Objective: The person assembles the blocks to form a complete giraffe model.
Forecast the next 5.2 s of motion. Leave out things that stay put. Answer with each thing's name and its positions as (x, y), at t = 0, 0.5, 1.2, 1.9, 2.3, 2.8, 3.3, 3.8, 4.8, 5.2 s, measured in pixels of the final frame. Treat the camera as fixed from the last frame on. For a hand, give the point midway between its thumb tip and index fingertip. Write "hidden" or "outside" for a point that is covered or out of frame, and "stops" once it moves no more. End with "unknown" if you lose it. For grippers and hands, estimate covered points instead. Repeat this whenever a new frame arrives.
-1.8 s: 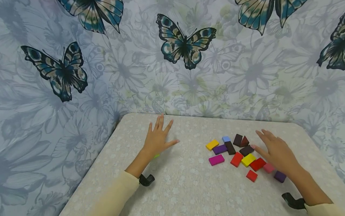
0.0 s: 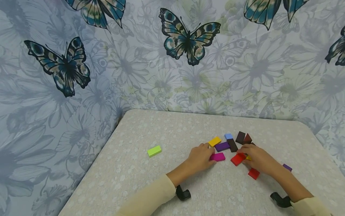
magenta rectangular block: (218, 157) (208, 161) (193, 161) stops
red rectangular block: (238, 159) (236, 161) (228, 162) (213, 171) (207, 177) (203, 176) (199, 174) (196, 172) (193, 169) (192, 168)
left hand: (210, 160) (201, 162) (186, 162) (183, 159) stops
right hand: (235, 159) (233, 161) (226, 163) (211, 172) (206, 180) (203, 180) (199, 178) (195, 176) (194, 173) (193, 173)

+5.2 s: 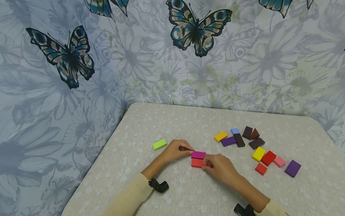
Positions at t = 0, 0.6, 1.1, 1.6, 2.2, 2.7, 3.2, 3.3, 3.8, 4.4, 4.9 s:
purple rectangular block: (229, 141) (229, 141) (228, 142) (227, 143) (227, 143) (224, 144) (218, 151) (217, 153) (212, 159) stops
right hand: (200, 168) (199, 167) (217, 149) (225, 142) (225, 142) (221, 144) (216, 151) (215, 153) (210, 159) (210, 153) (216, 139)

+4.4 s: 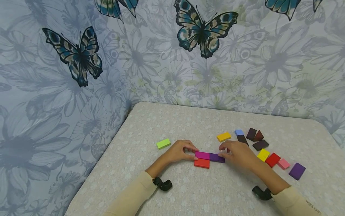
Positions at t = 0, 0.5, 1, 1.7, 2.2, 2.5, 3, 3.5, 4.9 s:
orange-yellow rectangular block: (224, 137) (224, 137) (224, 138) (223, 141) (222, 149) (221, 158) (220, 168) (218, 171) (217, 165)
right hand: (214, 153) (220, 139) (220, 138) (220, 143) (219, 152) (218, 159) (217, 171) (218, 175) (217, 171)

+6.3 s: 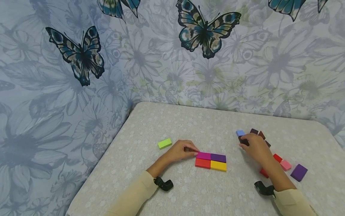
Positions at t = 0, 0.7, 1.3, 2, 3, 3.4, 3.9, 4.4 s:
dark brown rectangular block: (244, 141) (233, 143) (232, 145) (230, 145) (220, 150) (216, 159) (207, 172) (203, 182)
right hand: (235, 142) (229, 147) (226, 147) (224, 146) (216, 153) (212, 163) (203, 176) (198, 186)

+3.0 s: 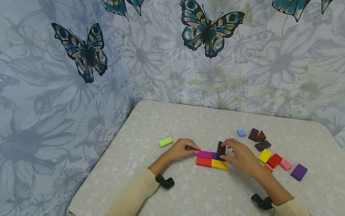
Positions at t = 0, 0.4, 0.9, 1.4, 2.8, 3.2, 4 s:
dark brown rectangular block: (221, 149) (217, 158) (208, 171) (204, 180) (198, 171) stops
right hand: (217, 152) (213, 162) (204, 175) (199, 184) (194, 176) (196, 178) (222, 173)

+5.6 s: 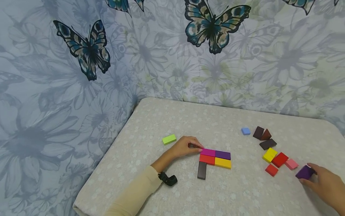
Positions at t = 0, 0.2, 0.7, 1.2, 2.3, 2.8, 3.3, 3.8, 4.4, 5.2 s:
purple rectangular block: hidden (304, 173) (278, 173) (255, 177) (230, 184) (228, 179) (227, 176) stops

